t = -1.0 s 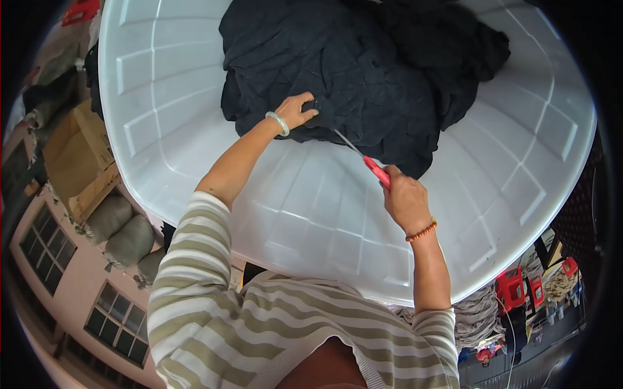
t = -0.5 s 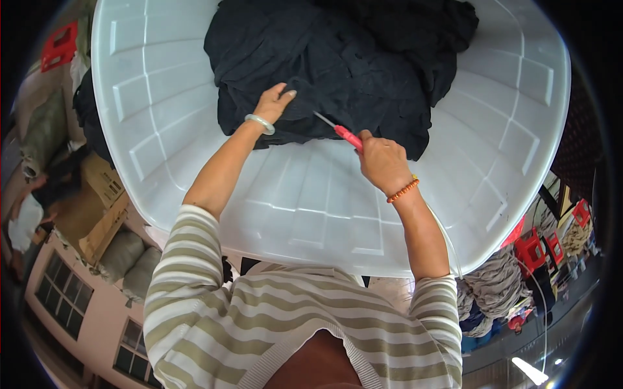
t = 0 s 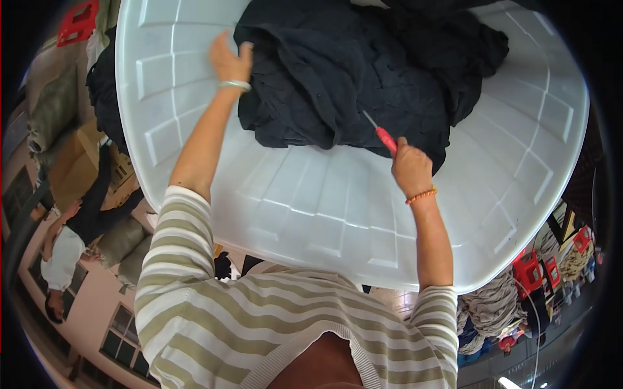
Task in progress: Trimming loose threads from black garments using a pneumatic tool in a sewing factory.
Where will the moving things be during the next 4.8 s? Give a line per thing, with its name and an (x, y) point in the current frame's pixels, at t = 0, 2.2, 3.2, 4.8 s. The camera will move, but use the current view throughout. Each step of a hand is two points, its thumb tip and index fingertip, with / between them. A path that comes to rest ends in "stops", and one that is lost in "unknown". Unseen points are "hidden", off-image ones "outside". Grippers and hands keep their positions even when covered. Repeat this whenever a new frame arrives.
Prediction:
red air blow gun: (386, 141) hidden hidden (398, 220)
black buttoned garment: (316, 83) (394, 249) (424, 222) hidden
left hand: (253, 44)/(240, 31) (326, 199)/(348, 151) (473, 287)/(555, 205) unknown
right hand: (395, 150)/(400, 148) (438, 284)/(455, 231) (342, 229)/(348, 190) (415, 232)/(413, 226)

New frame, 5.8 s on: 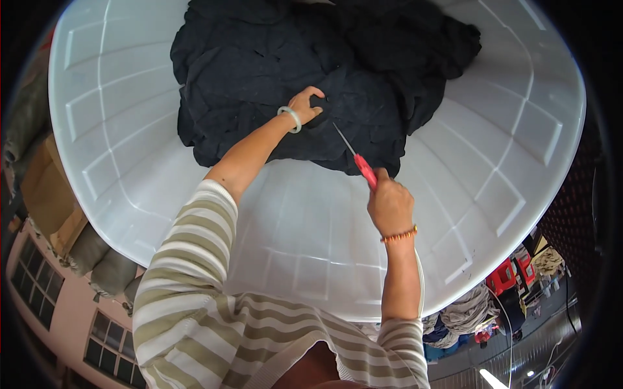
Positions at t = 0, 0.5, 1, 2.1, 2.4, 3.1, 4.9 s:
red air blow gun: (365, 170) (364, 118) (362, 166) (286, 174) (332, 162) (305, 257) (402, 257)
black buttoned garment: (287, 97) (284, 96) (282, 111) (269, 116) (268, 112) (225, 205) hidden
left hand: (319, 109)/(319, 97) (293, 133)/(302, 120) (243, 141)/(247, 131) (242, 146)/(254, 128) (277, 149)/(273, 135) (252, 225)/(221, 182) unknown
right hand: (376, 186)/(377, 180) (371, 133)/(378, 128) (377, 175)/(378, 173) (306, 185)/(306, 178) (328, 173)/(349, 179) (304, 284)/(311, 280) (391, 271)/(400, 268)

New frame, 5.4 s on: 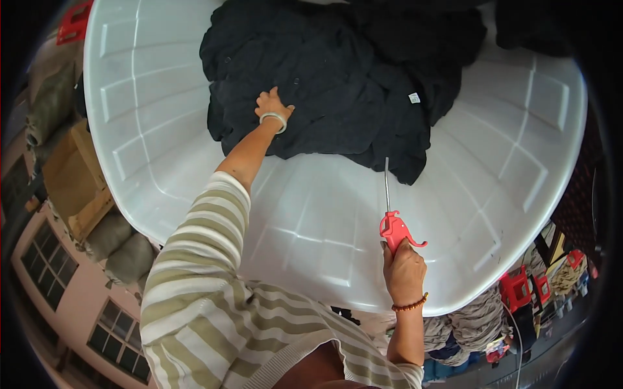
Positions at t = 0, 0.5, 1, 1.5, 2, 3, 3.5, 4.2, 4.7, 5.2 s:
red air blow gun: (394, 231) (375, 149) (349, 85) (308, 142) (352, 126) (334, 178) (231, 225) (435, 327) (426, 261) (399, 242)
black buttoned garment: (307, 88) (292, 89) (290, 90) (290, 102) (295, 105) (283, 172) (253, 176) hidden outside outside
left hand: (292, 109)/(273, 90) (265, 121)/(263, 117) (283, 106)/(276, 102) (284, 139)/(276, 128) (262, 73)/(265, 73) (269, 286)/(296, 262) (205, 232)/(261, 227) unknown
right hand: (385, 246)/(397, 251) (379, 165)/(391, 163) (350, 103)/(361, 96) (319, 156)/(328, 146) (352, 142)/(362, 133) (313, 177)/(323, 186) (239, 259)/(248, 237) (402, 333)/(416, 317) (411, 272)/(421, 266) (390, 259)/(399, 260)

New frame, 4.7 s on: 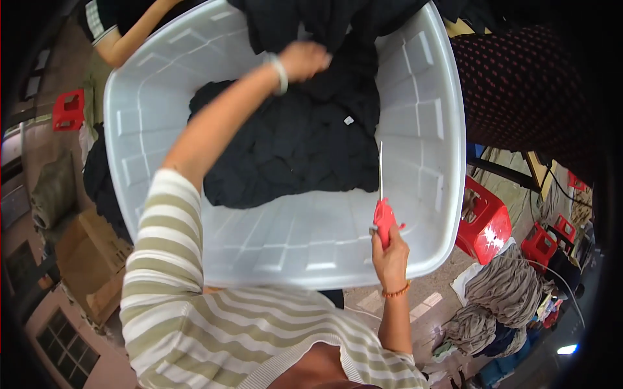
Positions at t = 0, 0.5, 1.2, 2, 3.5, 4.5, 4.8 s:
red air blow gun: (385, 220) (365, 222) (364, 212) (361, 192) (372, 199) (369, 213) (375, 204)
black garment with white tag: (346, 78) (346, 78) (312, 118) (306, 138) (183, 192) (202, 161) (202, 161)
black buttoned garment: (277, 160) (277, 160) (277, 160) (277, 160) (277, 160) (289, 134) (285, 136)
left hand: (333, 57)/(332, 56) (333, 82)/(310, 53) (276, 146)/(279, 123) (293, 157)/(315, 135) (171, 201)/(178, 183) (325, 143)/(330, 141) (303, 145)/(301, 144)
right hand: (376, 233)/(383, 226) (361, 237)/(370, 235) (361, 228)/(369, 225) (360, 221)/(367, 210) (370, 218)/(381, 209) (366, 226)/(376, 222) (371, 222)/(380, 216)

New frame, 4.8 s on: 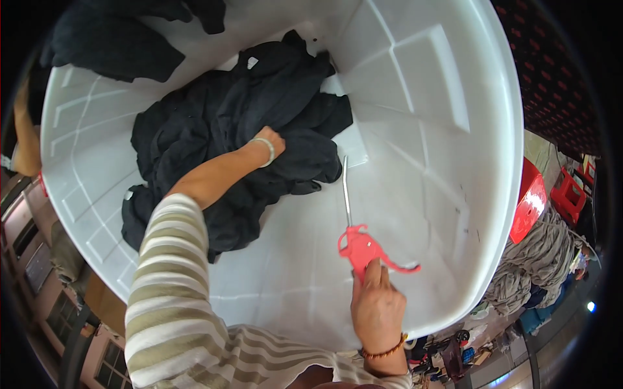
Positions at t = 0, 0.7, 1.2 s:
black buttoned garment: (258, 136) (181, 207) (168, 170)
left hand: (273, 150)/(272, 148) (148, 254)/(153, 245) (275, 152)/(302, 128)
right hand: (356, 279)/(370, 270) (359, 271)/(373, 257) (360, 276)/(373, 268)

